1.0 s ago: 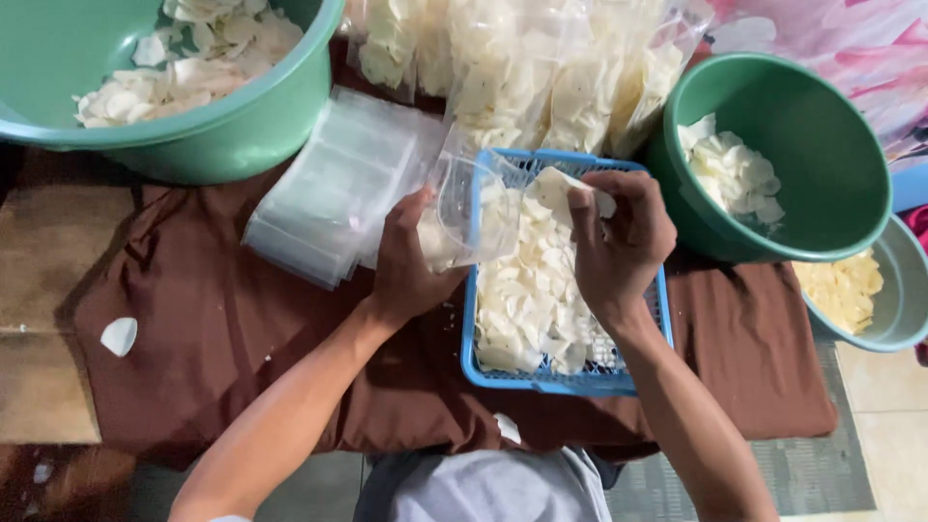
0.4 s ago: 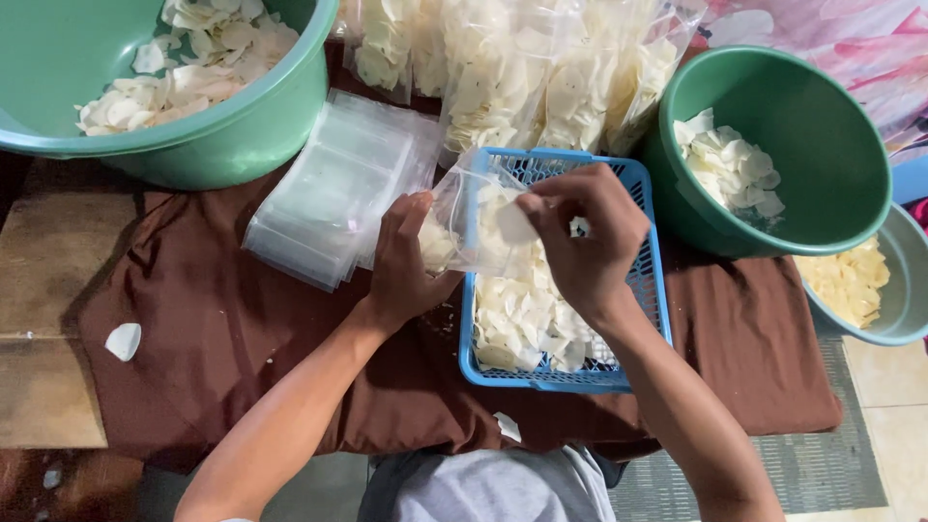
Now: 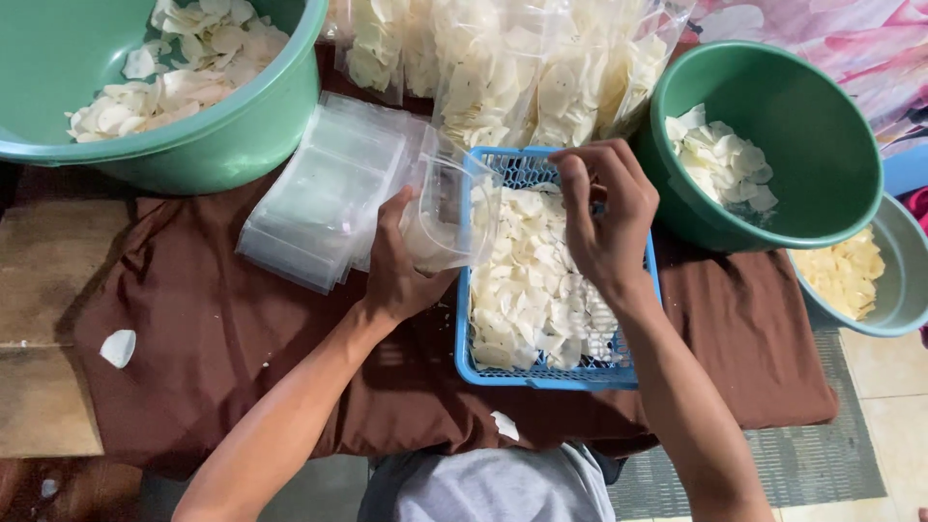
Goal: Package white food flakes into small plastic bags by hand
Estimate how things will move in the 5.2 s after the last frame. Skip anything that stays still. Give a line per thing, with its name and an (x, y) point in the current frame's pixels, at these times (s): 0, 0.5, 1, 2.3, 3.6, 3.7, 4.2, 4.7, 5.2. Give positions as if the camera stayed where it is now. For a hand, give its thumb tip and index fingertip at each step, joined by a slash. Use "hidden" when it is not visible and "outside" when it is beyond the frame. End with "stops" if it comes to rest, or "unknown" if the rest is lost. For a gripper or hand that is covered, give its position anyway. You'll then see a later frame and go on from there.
pinch of white food flakes: hidden hidden hidden hidden (498, 180) (468, 173) hidden hidden hidden
right hand: (571, 154)/(552, 154) (522, 224)/(514, 196) (578, 227)/(560, 208) (537, 202)/(528, 177) (498, 165)/(493, 148) (477, 184)/(469, 160) (523, 126)/(515, 127) (523, 221)/(516, 203) (520, 219)/(518, 207)

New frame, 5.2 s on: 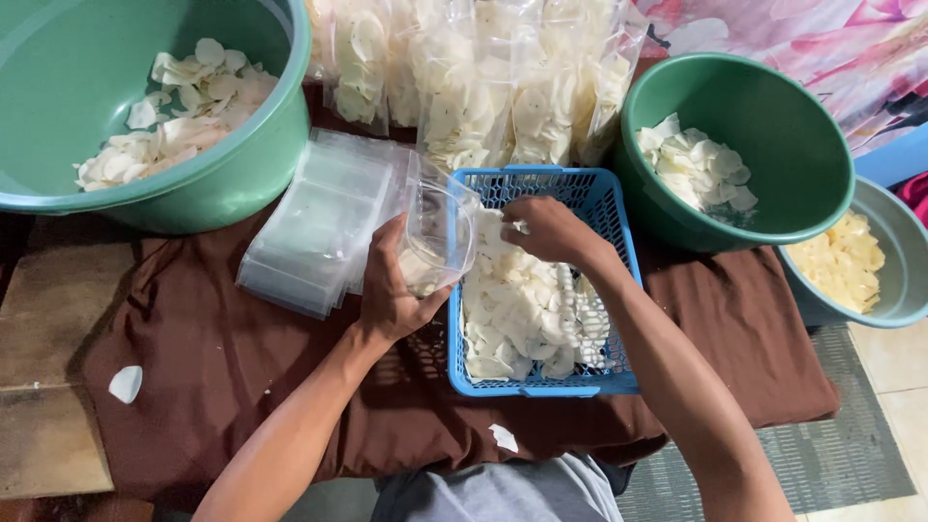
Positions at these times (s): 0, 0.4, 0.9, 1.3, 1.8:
pinch of white food flakes: (518, 226) (512, 226) (520, 153) (438, 245) hidden
right hand: (505, 233)/(503, 222) (509, 238)/(504, 217) (518, 161)/(531, 184) (454, 220)/(454, 184) (481, 161)/(492, 151)

